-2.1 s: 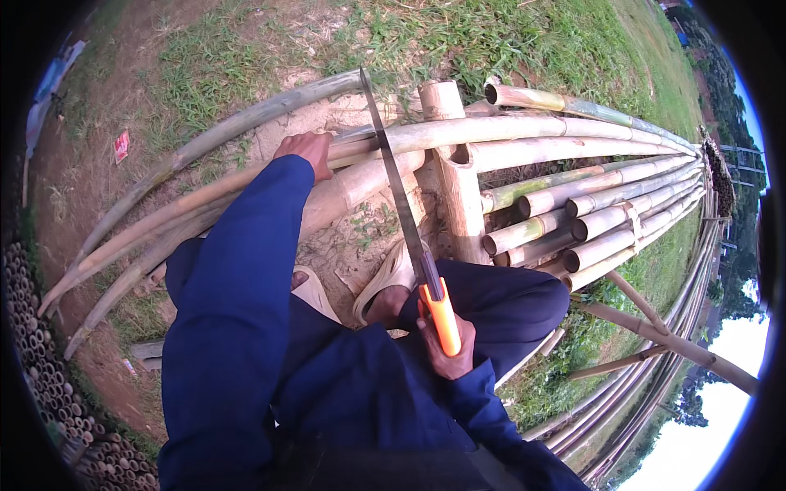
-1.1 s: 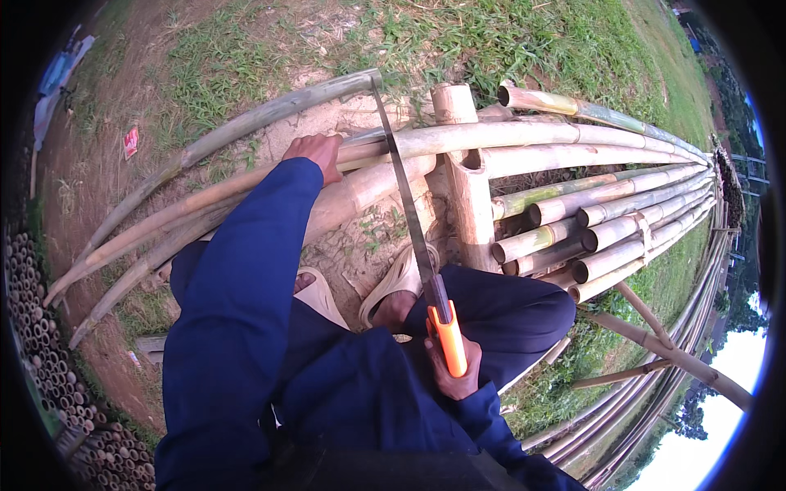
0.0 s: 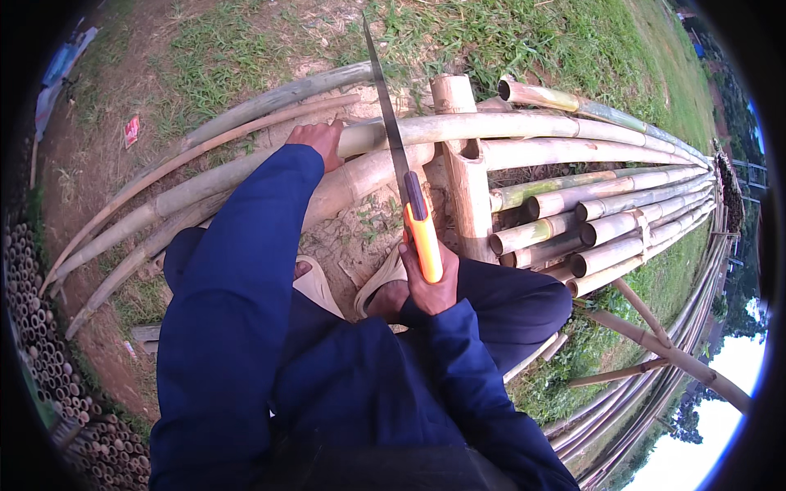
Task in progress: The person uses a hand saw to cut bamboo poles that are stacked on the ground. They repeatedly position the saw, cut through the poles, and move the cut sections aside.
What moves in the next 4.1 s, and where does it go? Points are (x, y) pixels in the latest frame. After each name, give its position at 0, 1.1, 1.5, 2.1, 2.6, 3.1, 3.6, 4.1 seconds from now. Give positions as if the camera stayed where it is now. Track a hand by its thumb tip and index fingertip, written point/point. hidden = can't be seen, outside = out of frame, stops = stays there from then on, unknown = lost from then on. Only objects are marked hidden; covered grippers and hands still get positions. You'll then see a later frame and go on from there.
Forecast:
hand saw with orange handle: (411, 191) (434, 273) (421, 225) (433, 284) (428, 274) (426, 272) (427, 232) (414, 185)
right hand: (402, 249)/(408, 250) (426, 329)/(430, 311) (410, 282)/(413, 279) (424, 337)/(429, 316) (422, 325)/(425, 313) (421, 332)/(422, 317) (422, 286)/(422, 279) (407, 240)/(411, 237)

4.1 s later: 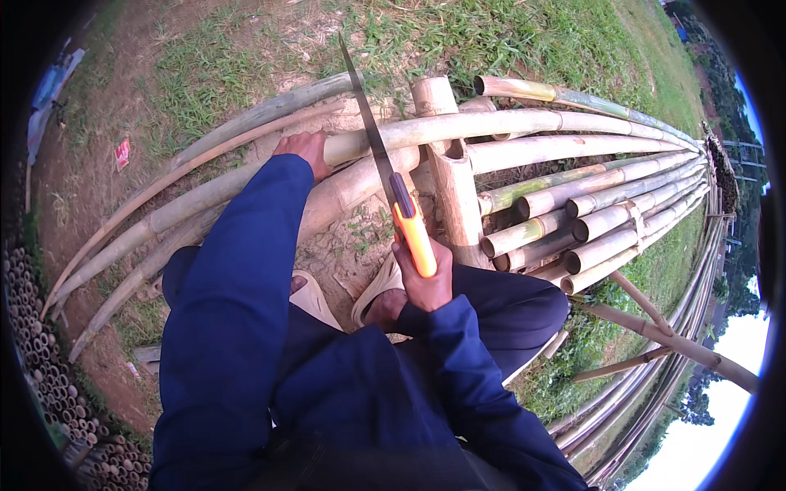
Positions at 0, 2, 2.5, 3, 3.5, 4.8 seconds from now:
hand saw with orange handle: (398, 193) (393, 208) (396, 200) (394, 181) (413, 244) (384, 130)
long pale bamboo pole: (345, 146) (341, 149) (340, 144) (333, 126) (333, 116) (342, 120)
left hand: (324, 166)/(318, 140) (320, 172)/(316, 145) (318, 168)/(315, 137) (313, 146)/(306, 122) (313, 141)/(306, 113) (319, 144)/(313, 121)
right hand: (395, 249)/(399, 245) (395, 273)/(400, 270) (395, 256)/(403, 256) (392, 242)/(398, 236) (412, 303)/(412, 293) (383, 190)/(388, 195)

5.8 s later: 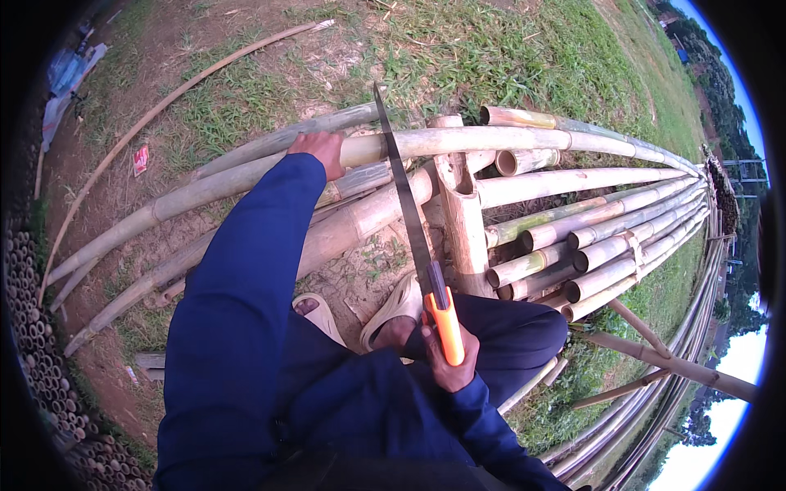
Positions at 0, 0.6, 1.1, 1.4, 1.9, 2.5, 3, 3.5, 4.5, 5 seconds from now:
hand saw with orange handle: (434, 277) (434, 301) (437, 306) (414, 187) (416, 204) (437, 289) (438, 306) (441, 317) (439, 305) (431, 284)
right hand: (424, 330)/(428, 317) (425, 353)/(430, 337) (430, 344)/(431, 332) (409, 248)/(414, 253) (407, 257)/(413, 261) (430, 340)/(431, 326) (430, 351)/(432, 338) (436, 366)/(439, 345) (433, 357)/(437, 335) (423, 340)/(425, 324)

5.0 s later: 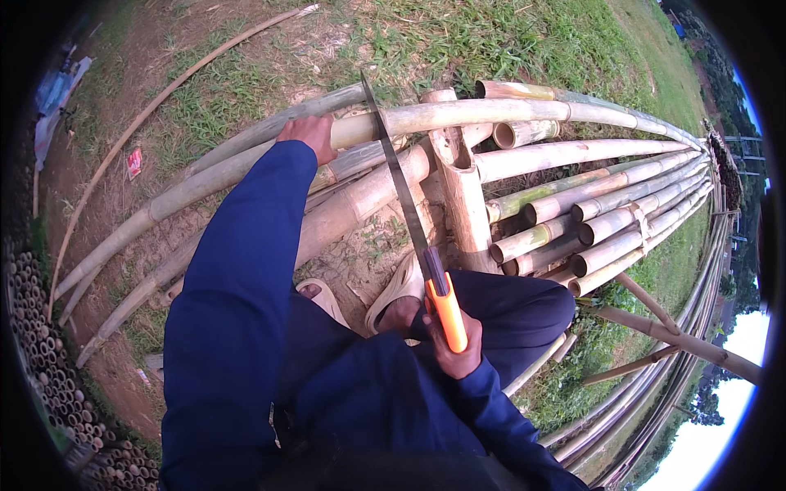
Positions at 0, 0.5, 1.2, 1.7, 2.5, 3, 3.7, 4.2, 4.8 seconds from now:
hand saw with orange handle: (431, 264) (431, 256) (430, 237) (429, 245) (410, 199) (414, 165) (443, 287) (438, 281) (434, 284)
long pale bamboo pole: (352, 129) (353, 129) (358, 130) (355, 132) (349, 131) (372, 127) (358, 131) stops
left hand: (330, 158)/(323, 133) (329, 151)/(322, 129) (335, 149)/(329, 127) (331, 150)/(326, 127) (330, 150)/(323, 127) (335, 140)/(338, 127) (332, 151)/(328, 127) stops
right hand: (426, 322)/(428, 305) (426, 311)/(429, 292) (427, 291)/(430, 282) (427, 296)/(428, 279) (409, 252)/(413, 251) (428, 216)/(430, 224) (437, 334)/(439, 320) (431, 329)/(432, 321) (429, 331)/(431, 310)

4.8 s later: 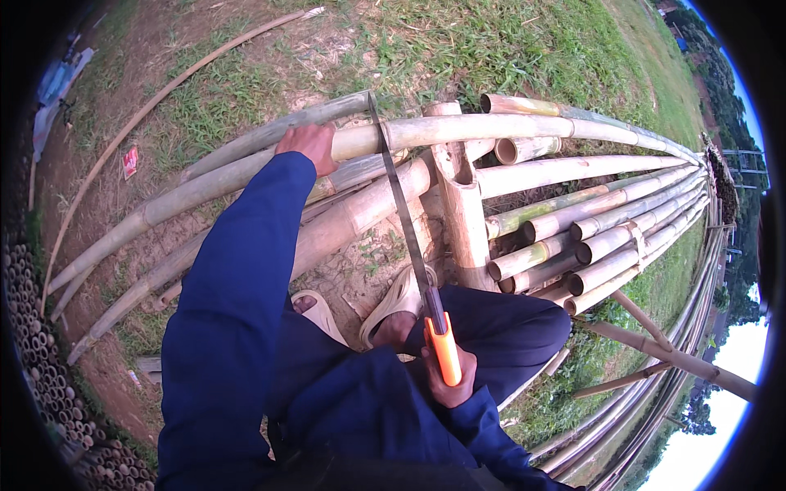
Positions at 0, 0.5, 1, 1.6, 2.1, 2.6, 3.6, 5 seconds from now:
hand saw with orange handle: (431, 301) (440, 296) (447, 299) (433, 281) (430, 285) (435, 306) (437, 301) (403, 193)
right hand: (425, 348)/(428, 327) (434, 346)/(437, 323) (443, 354)/(446, 339) (428, 332)/(430, 318) (425, 333)/(425, 327) (427, 348)/(431, 340) (429, 351)/(429, 344) (395, 242)/(398, 245)

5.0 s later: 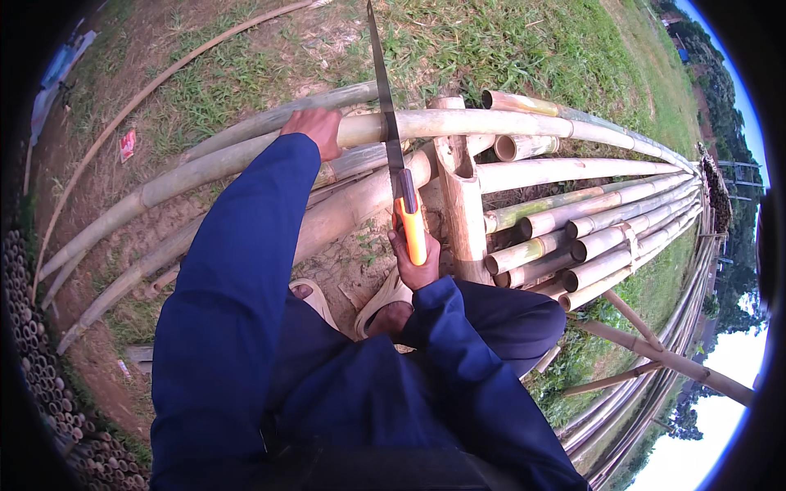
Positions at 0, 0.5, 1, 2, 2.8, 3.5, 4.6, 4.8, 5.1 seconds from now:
hand saw with orange handle: (402, 184) (403, 182) (404, 149) (405, 144) (426, 269) (425, 262) (420, 230) (386, 172) (443, 229)
long pale bamboo pole: (360, 129) (357, 130) (363, 128) (363, 128) (351, 133) (356, 131) (358, 131) (349, 152) (350, 124)
right hand: (393, 233)/(395, 236) (396, 239)/(400, 237) (397, 205)/(404, 211) (398, 210)/(404, 216) (419, 309)/(421, 295) (418, 297)/(420, 293) (413, 274)/(417, 272) (394, 221)/(401, 218) (438, 291)/(443, 270)

